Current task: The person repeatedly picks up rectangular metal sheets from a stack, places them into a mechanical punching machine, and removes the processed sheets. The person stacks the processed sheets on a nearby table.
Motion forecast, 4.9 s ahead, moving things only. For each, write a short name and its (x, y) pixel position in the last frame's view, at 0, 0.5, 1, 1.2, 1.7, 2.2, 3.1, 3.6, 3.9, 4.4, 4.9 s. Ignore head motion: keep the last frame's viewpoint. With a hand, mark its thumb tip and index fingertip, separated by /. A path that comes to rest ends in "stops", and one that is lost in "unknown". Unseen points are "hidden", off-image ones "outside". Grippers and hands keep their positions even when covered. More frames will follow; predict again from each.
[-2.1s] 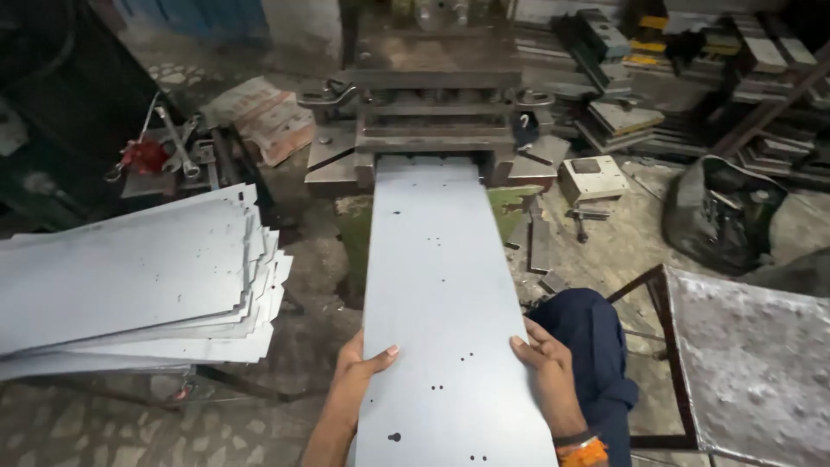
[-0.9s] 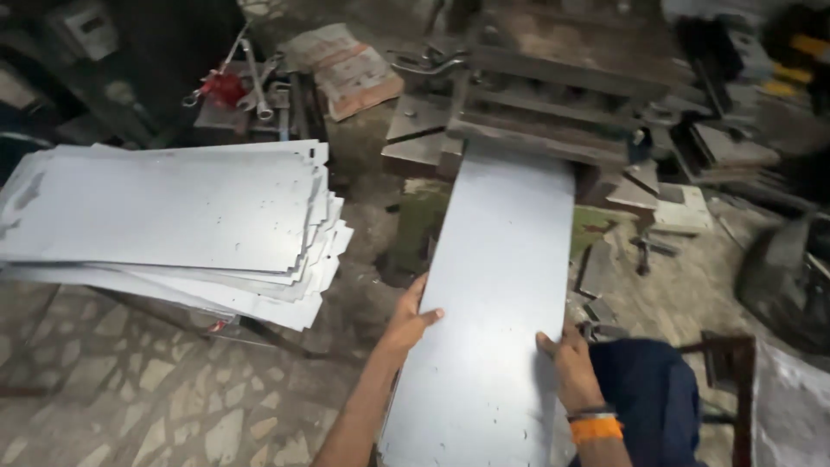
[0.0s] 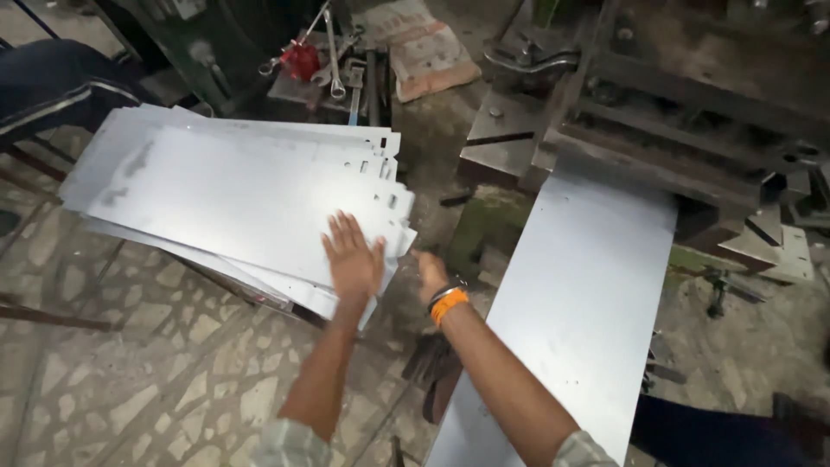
punched grey metal sheet: (240, 201) (300, 297) (446, 413) (564, 454) (730, 444) (756, 345) (703, 254) (696, 251) (689, 249) (682, 247) (662, 243)
left hand: (380, 238)/(346, 213) (253, 300)/(265, 282) (350, 362)/(342, 323) (430, 370)/(432, 334) (573, 350)/(575, 327) (609, 263)/(604, 232) (615, 188)/(606, 182) (613, 189)/(603, 179) (610, 188)/(601, 179) (615, 188)/(603, 182) (611, 179)/(601, 176)
right hand: (412, 249)/(402, 253) (439, 313)/(426, 315) (624, 354)/(556, 342) (619, 380)/(602, 340) (748, 415)/(747, 379) (759, 309)/(735, 282) (735, 228)/(728, 215) (744, 226)/(737, 215) (742, 225)/(735, 215) (742, 226)/(732, 216) (732, 218)/(729, 208)

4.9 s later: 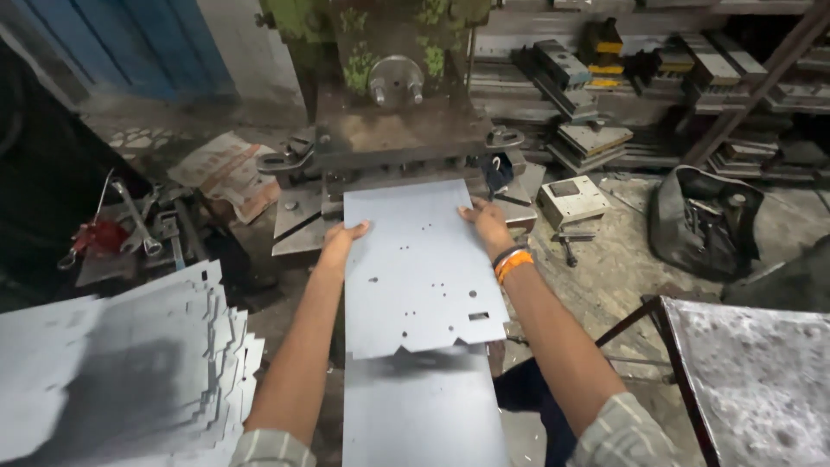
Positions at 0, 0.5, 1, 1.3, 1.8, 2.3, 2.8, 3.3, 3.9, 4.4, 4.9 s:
punched grey metal sheet: (415, 252) (428, 463) outside outside (497, 435) stops
punched grey metal sheet: hidden (64, 422) (64, 422) (64, 422) outside (29, 435) (103, 446) outside (418, 421) (449, 353) (430, 269)
left hand: (368, 222)/(367, 220) (369, 379)/(359, 361) (373, 403)/(370, 381) (370, 376)/(359, 359) (182, 367)/(155, 360) (237, 383)/(198, 378) outside outside (358, 449)/(356, 416) (384, 347)/(378, 325) (376, 250)/(373, 246)
right hand: (459, 206)/(461, 199) (493, 367)/(495, 340) (491, 387)/(487, 361) (483, 360)/(484, 345) (287, 383)/(283, 377) (279, 382)/(279, 392) (248, 427)/(249, 420) (402, 369)/(368, 380) (491, 381)/(480, 372) (505, 323)/(498, 304) (471, 236)/(468, 228)

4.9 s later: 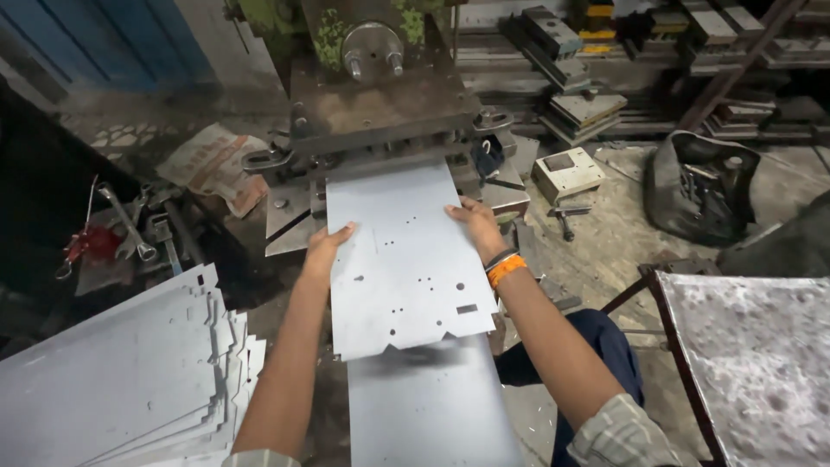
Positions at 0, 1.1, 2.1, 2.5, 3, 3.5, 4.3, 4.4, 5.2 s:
punched grey metal sheet: (403, 244) (407, 244) (408, 245) (412, 256) (430, 370) (428, 355) (420, 378) stops
punched grey metal sheet: (104, 379) (104, 379) (104, 379) (104, 379) (104, 379) (104, 379) (33, 398) (41, 401) (248, 420)
left hand: (352, 228)/(351, 224) (356, 227)/(356, 220) (358, 221)/(360, 217) (359, 237)/(362, 228) (375, 413)/(372, 383) (370, 368)/(367, 347) (203, 345)/(161, 343) (219, 350)/(176, 347) outside/(143, 446)
right hand: (448, 208)/(446, 200) (451, 206)/(452, 201) (450, 202)/(449, 193) (457, 218)/(466, 202) (498, 389)/(495, 357) (480, 345)/(476, 327) (263, 329)/(269, 325) (266, 333)/(274, 334) (378, 318)/(338, 329)

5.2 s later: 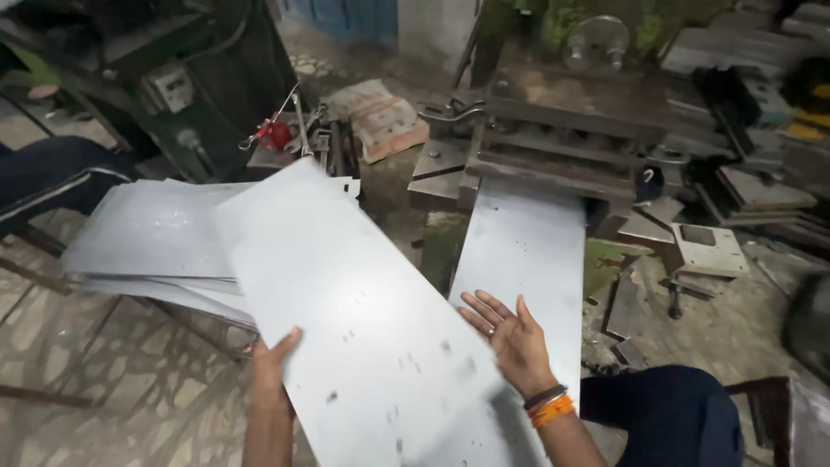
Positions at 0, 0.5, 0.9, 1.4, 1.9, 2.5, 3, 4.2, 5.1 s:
punched grey metal sheet: (370, 331) (514, 329) (570, 317) (568, 229) (574, 223) (572, 222) (572, 220) (575, 309) (525, 341)
left hand: (298, 330)/(288, 309) (460, 345)/(458, 321) (505, 295)/(505, 280) (519, 196)/(515, 188) (521, 193)/(516, 184) (521, 193)/(515, 184) (516, 194)/(510, 184) (492, 293)/(485, 277) (433, 300)/(423, 277)
right hand: (526, 293)/(479, 289) (574, 335)/(565, 309) (625, 320)/(616, 304) (615, 211)/(607, 204) (619, 204)/(612, 196) (616, 205)/(611, 198) (613, 205)/(607, 198) (610, 318)/(613, 290) (575, 341)/(591, 316)

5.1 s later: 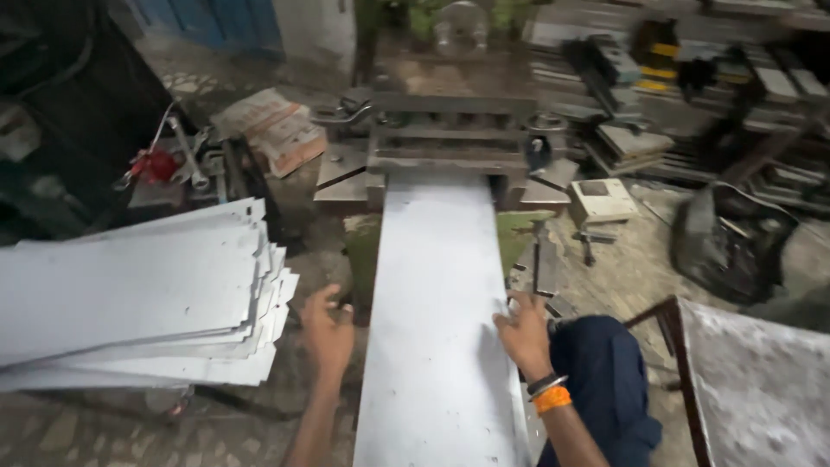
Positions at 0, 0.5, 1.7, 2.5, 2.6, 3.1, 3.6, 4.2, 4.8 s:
punched grey metal sheet: (441, 331) (454, 366) stops
punched grey metal sheet: (123, 292) (100, 309) (326, 347) (450, 316) (459, 315) (456, 309) (444, 235) stops
left hand: (357, 311)/(343, 290) (219, 272)/(190, 262) (246, 388)/(250, 362) (411, 348)/(397, 328) (421, 336)/(415, 322) (404, 293)/(419, 298) (410, 202)/(408, 203) stops
right hand: (495, 319)/(504, 293) (306, 305)/(307, 298) (423, 288)/(391, 303) (526, 331)/(521, 308) (538, 333)/(531, 310) (540, 305)/(533, 287) (510, 203)/(505, 199) stops

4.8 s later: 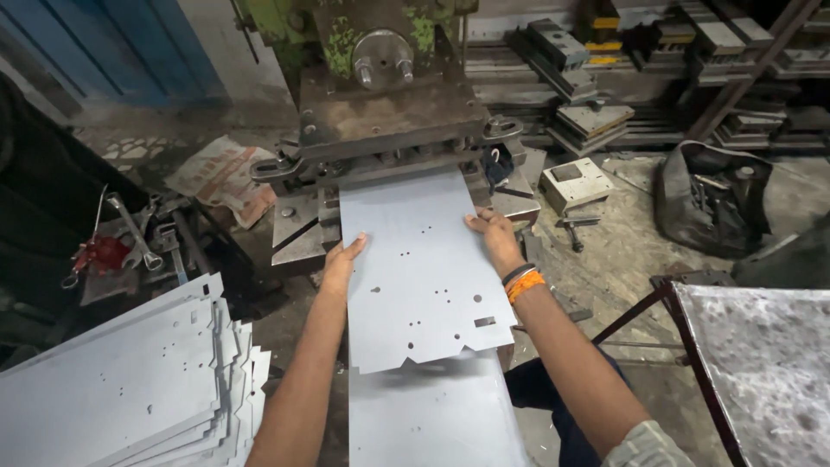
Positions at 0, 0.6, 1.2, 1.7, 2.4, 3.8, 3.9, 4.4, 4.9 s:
punched grey metal sheet: (418, 256) (418, 253) (420, 250) (437, 351) (434, 359) (414, 317) stops
punched grey metal sheet: (106, 383) (106, 383) (106, 383) (106, 383) (106, 383) (13, 416) (44, 407) (136, 399) (319, 416)
left hand: (363, 236)/(365, 234) (364, 235)/(366, 234) (368, 229)/(370, 223) (378, 344)/(376, 324) (382, 349)/(380, 334) (218, 346)/(174, 347) (250, 345)/(206, 340) (157, 431)/(173, 407) (258, 449)/(256, 422)
right hand: (467, 217)/(462, 210) (466, 218)/(460, 211) (467, 212)/(473, 197) (479, 300)/(475, 279) (475, 314)/(473, 302) (294, 328)/(296, 321) (297, 327)/(302, 323) (282, 349)/(281, 346) (426, 319)/(393, 336)

